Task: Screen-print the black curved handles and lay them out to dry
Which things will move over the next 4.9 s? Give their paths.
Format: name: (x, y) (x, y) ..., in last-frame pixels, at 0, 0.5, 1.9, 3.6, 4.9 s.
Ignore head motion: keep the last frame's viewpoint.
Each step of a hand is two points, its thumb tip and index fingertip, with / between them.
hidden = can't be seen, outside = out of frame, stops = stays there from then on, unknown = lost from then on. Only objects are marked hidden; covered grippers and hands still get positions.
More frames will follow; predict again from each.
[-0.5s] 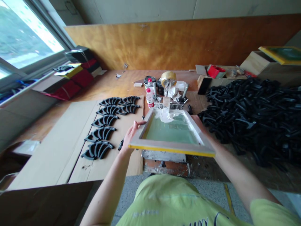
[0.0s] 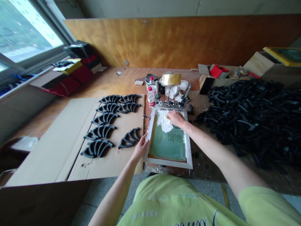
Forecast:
screen-printing frame with yellow edge: (168, 139) (169, 139) (172, 110) (172, 110) (170, 130)
small wooden squeegee: (168, 116) (168, 126) (168, 100) stops
bunch of black curved handles: (131, 137) (131, 137) (131, 137) (128, 130) (127, 117)
left hand: (149, 140)/(147, 134) (149, 140)/(148, 135) (127, 153)/(133, 154) unknown
right hand: (168, 118)/(168, 119) (170, 126)/(169, 128) (200, 123)/(198, 122) (137, 132)/(136, 130) (191, 121)/(189, 122)

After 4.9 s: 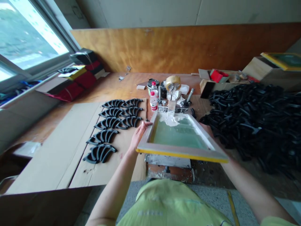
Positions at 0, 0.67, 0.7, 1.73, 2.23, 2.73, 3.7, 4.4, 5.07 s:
screen-printing frame with yellow edge: (175, 135) (172, 144) (172, 144) (186, 115) (174, 114) (174, 114) (177, 138) (172, 143) (177, 138)
small wooden squeegee: (172, 108) (172, 130) (172, 131) (174, 104) (174, 104) (174, 104) (174, 104) (176, 130) (180, 104)
black curved handle: hidden hidden hidden (175, 131) (143, 136) (137, 140) hidden (137, 139) (137, 139)
left hand: (145, 123)/(152, 125) (153, 141)/(152, 138) (153, 141)/(152, 138) (147, 111)/(151, 110) (146, 136)/(147, 142) (140, 140)/(139, 147) (146, 127)/(151, 128) (153, 141)/(151, 138) (149, 128)/(151, 127)
right hand: (195, 125)/(192, 126) (174, 130)/(173, 132) (175, 132)/(174, 134) (181, 129)/(181, 125) (203, 131)/(204, 127) (211, 139)/(212, 138) (191, 123)/(189, 123) (176, 132)/(175, 134) (186, 108)/(186, 100)

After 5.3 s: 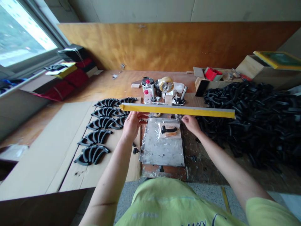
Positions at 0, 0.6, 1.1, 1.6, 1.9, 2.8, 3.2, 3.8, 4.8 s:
screen-printing frame with yellow edge: (177, 110) (173, 112) (173, 112) (168, 138) (166, 142) (167, 142) (179, 107) (164, 111) (168, 136)
small wooden squeegee: (168, 100) (168, 100) (168, 100) (168, 100) (167, 114) (166, 111) (168, 103) stops
black curved handle: (169, 130) (128, 142) (131, 145) (128, 144) stops
black curved handle: hidden (188, 133) (177, 128) hidden hidden hidden (168, 130) (122, 151) hidden
left hand: (138, 108)/(142, 106) (132, 141)/(137, 147) (133, 131)/(133, 137) (137, 127)/(144, 127) (148, 142)/(144, 136) (144, 138)/(143, 133) (136, 108)/(142, 107) (122, 151)/(128, 153) (137, 129)/(144, 127)
right hand: (183, 119)/(183, 118) (188, 138)/(183, 138) (182, 130)/(178, 128) (188, 118)/(185, 116) (168, 116)/(167, 112) (166, 114)/(164, 105) (178, 127)/(178, 123) (202, 140)/(200, 137) unknown

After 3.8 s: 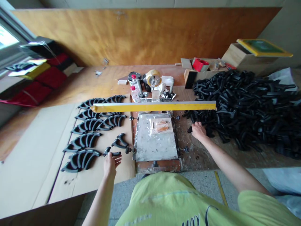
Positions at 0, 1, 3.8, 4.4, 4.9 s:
screen-printing frame with yellow edge: (154, 107) (160, 132) (170, 105) (168, 111) (159, 137)
small wooden squeegee: (156, 96) (156, 96) (156, 96) (156, 96) (152, 109)
black curved handle: (193, 129) hidden (111, 155) (110, 155) (109, 156)
black curved handle: hidden hidden (179, 117) (159, 125) hidden
left hand: (113, 153)/(120, 154) (123, 128)/(132, 126) (115, 151)/(117, 157) (114, 108)/(128, 109) (137, 141)/(135, 136)

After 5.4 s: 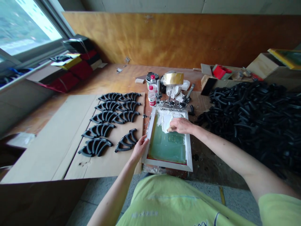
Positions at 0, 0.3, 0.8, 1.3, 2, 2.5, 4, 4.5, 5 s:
screen-printing frame with yellow edge: (168, 139) (169, 140) (179, 122) (187, 110) (187, 110) (187, 110) (176, 136) (169, 139) (169, 139)
small wooden squeegee: (171, 127) (169, 128) (171, 100) (171, 100) (171, 100) (171, 100) (171, 100) (170, 120) (169, 130)
black curved handle: (134, 134) (134, 134) (134, 134) (134, 134) (134, 134) (132, 127) hidden (135, 127) (135, 127)
black curved handle: (130, 137) (130, 137) (130, 137) (130, 137) (129, 138) (127, 128) hidden (130, 128) (130, 128)
black curved handle: (126, 141) (126, 141) (126, 141) (126, 141) (126, 141) (123, 129) hidden (125, 129) (125, 129)
black curved handle: (122, 148) (122, 148) (122, 148) (122, 148) (122, 146) (118, 130) hidden (120, 131) (120, 131)
black curved handle: hidden hidden hidden (161, 134) (117, 152) (113, 132) hidden (116, 134) (116, 134)
left hand: (149, 140)/(148, 136) (149, 139)/(148, 136) (142, 113)/(146, 111) (159, 135)/(162, 139) (124, 150)/(128, 153) (120, 136)/(121, 138) (143, 123)/(147, 124) (150, 138)/(148, 132) (149, 138)/(147, 132)
right hand: (171, 128)/(172, 129) (171, 129)/(169, 128) (190, 110)/(189, 110) (166, 136)/(166, 136) (131, 143)/(132, 139) (127, 137)/(127, 131) unknown

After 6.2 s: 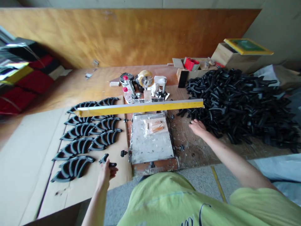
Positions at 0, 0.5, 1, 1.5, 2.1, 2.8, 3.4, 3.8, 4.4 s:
screen-printing frame with yellow edge: (141, 107) (141, 107) (150, 136) (153, 137) (153, 139) (160, 105) (160, 105) (160, 105) (154, 134)
small wooden squeegee: (148, 97) (148, 97) (148, 97) (143, 123) (142, 114) (145, 98) stops
black curved handle: hidden (162, 125) hidden hidden hidden (148, 126) (107, 169) (97, 170) (97, 170)
black curved handle: hidden hidden hidden hidden hidden hidden (199, 123) (173, 121) hidden
left hand: (113, 157)/(117, 165) (112, 134)/(114, 137) (115, 135)/(125, 132) (131, 145)/(131, 140) (130, 145)/(129, 139) (125, 123)/(133, 122) (109, 167)/(115, 173) (112, 147)/(114, 155) (114, 133)/(124, 131)

